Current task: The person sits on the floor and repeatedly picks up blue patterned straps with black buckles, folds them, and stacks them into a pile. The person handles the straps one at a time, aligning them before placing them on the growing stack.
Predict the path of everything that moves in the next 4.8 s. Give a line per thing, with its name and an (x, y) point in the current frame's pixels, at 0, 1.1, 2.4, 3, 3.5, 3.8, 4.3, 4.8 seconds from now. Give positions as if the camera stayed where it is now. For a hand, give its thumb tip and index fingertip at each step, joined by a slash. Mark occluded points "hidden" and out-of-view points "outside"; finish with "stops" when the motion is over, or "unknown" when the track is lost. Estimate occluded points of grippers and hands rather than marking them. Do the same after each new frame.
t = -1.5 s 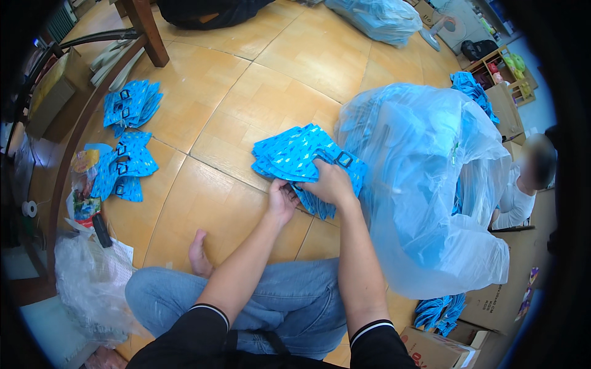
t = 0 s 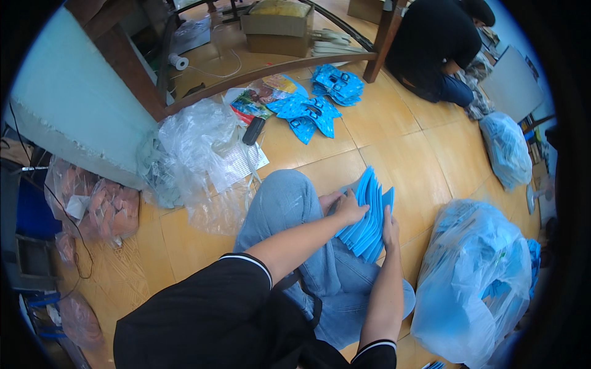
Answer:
stack of blue patterned straps: (366, 218) (363, 215) (355, 215) (353, 213) (351, 211) (352, 211) (356, 214) (357, 214)
thin pale tying string: hidden (254, 177) (330, 208) (327, 196) (318, 177) (332, 190) hidden hidden
left hand: (368, 208)/(345, 188) (246, 158)/(247, 162) (341, 195)/(342, 196) (334, 174)/(334, 169) (326, 169)/(326, 169) (332, 190)/(331, 186) (340, 187)/(338, 186) (350, 201)/(352, 203)
right hand: (387, 206)/(381, 213) (376, 215)/(381, 216) (368, 210)/(369, 215) (368, 210)/(366, 215) stops

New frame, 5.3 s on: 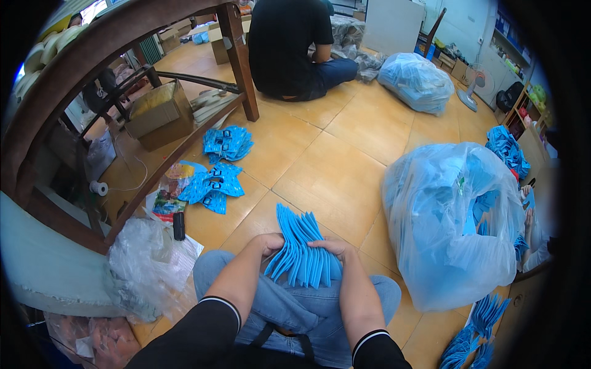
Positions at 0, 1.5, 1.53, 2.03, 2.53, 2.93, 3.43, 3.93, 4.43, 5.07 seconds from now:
left hand: (298, 246)/(302, 248) (287, 240)/(285, 239) (288, 240)/(286, 238) (291, 238)/(290, 236) (291, 236)/(287, 235) (290, 235)/(287, 236) (279, 233)/(282, 234) (288, 239)/(289, 236) (283, 237)/(285, 232) (285, 223)/(283, 224)
right hand: (307, 243)/(303, 246) (317, 230)/(305, 240) (317, 231)/(305, 241) (310, 228)/(298, 236) (310, 227)/(296, 237) (308, 229)/(298, 238) (314, 230)/(310, 235) (319, 227)/(313, 230) (330, 233)/(333, 235) (329, 239)/(324, 239)

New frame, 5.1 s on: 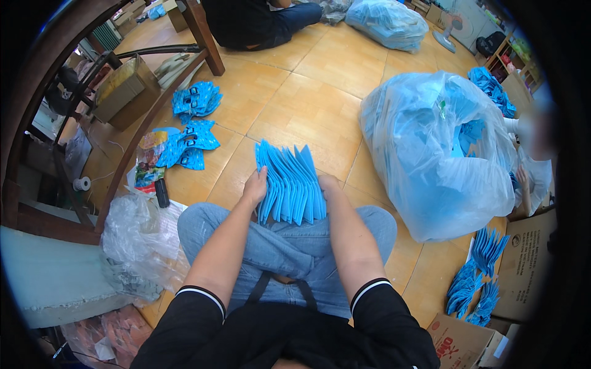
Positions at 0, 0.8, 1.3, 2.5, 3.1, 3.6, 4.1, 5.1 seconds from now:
stack of blue patterned straps: (290, 185) (287, 185) (283, 187) (277, 186) (276, 187) (274, 187) stops
thin pale tying string: hidden (263, 178) (289, 179) (292, 173) (290, 168) stops
left hand: (265, 166)/(264, 168) (260, 182)/(261, 181) (277, 178)/(276, 176) (289, 169)/(285, 171) stops
right hand: (313, 178)/(309, 179) (314, 171)/(311, 169) (306, 174)/(304, 174) (295, 172)/(312, 163) (290, 169)/(291, 166) (292, 171)/(289, 168) (298, 169)/(294, 170) (289, 171)/(288, 174)

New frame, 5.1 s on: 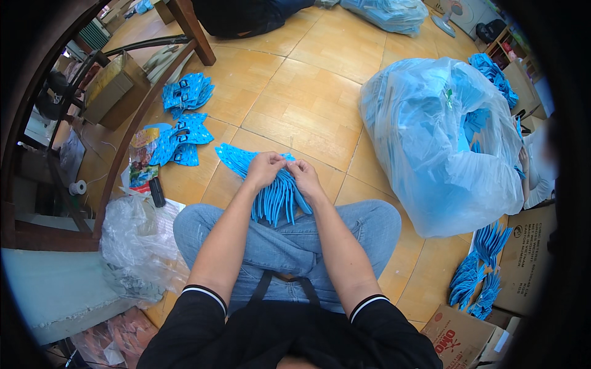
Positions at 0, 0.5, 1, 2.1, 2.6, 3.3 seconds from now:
stack of blue patterned straps: (270, 184) (271, 183) (275, 182) (272, 180) (286, 177) (280, 181)
thin pale tying string: (286, 161) (290, 165) (293, 163) (285, 164) (301, 167) (291, 164)
left hand: (284, 163)/(282, 163) (286, 167)/(286, 164) (290, 163)/(290, 162) (278, 164)/(274, 162) (295, 170)/(291, 165) (285, 161)/(281, 160)
right hand: (287, 163)/(286, 166) (290, 161)/(283, 164) (295, 160)/(283, 164) (292, 160)/(285, 163) (308, 165)/(307, 167) (297, 162)/(287, 163)

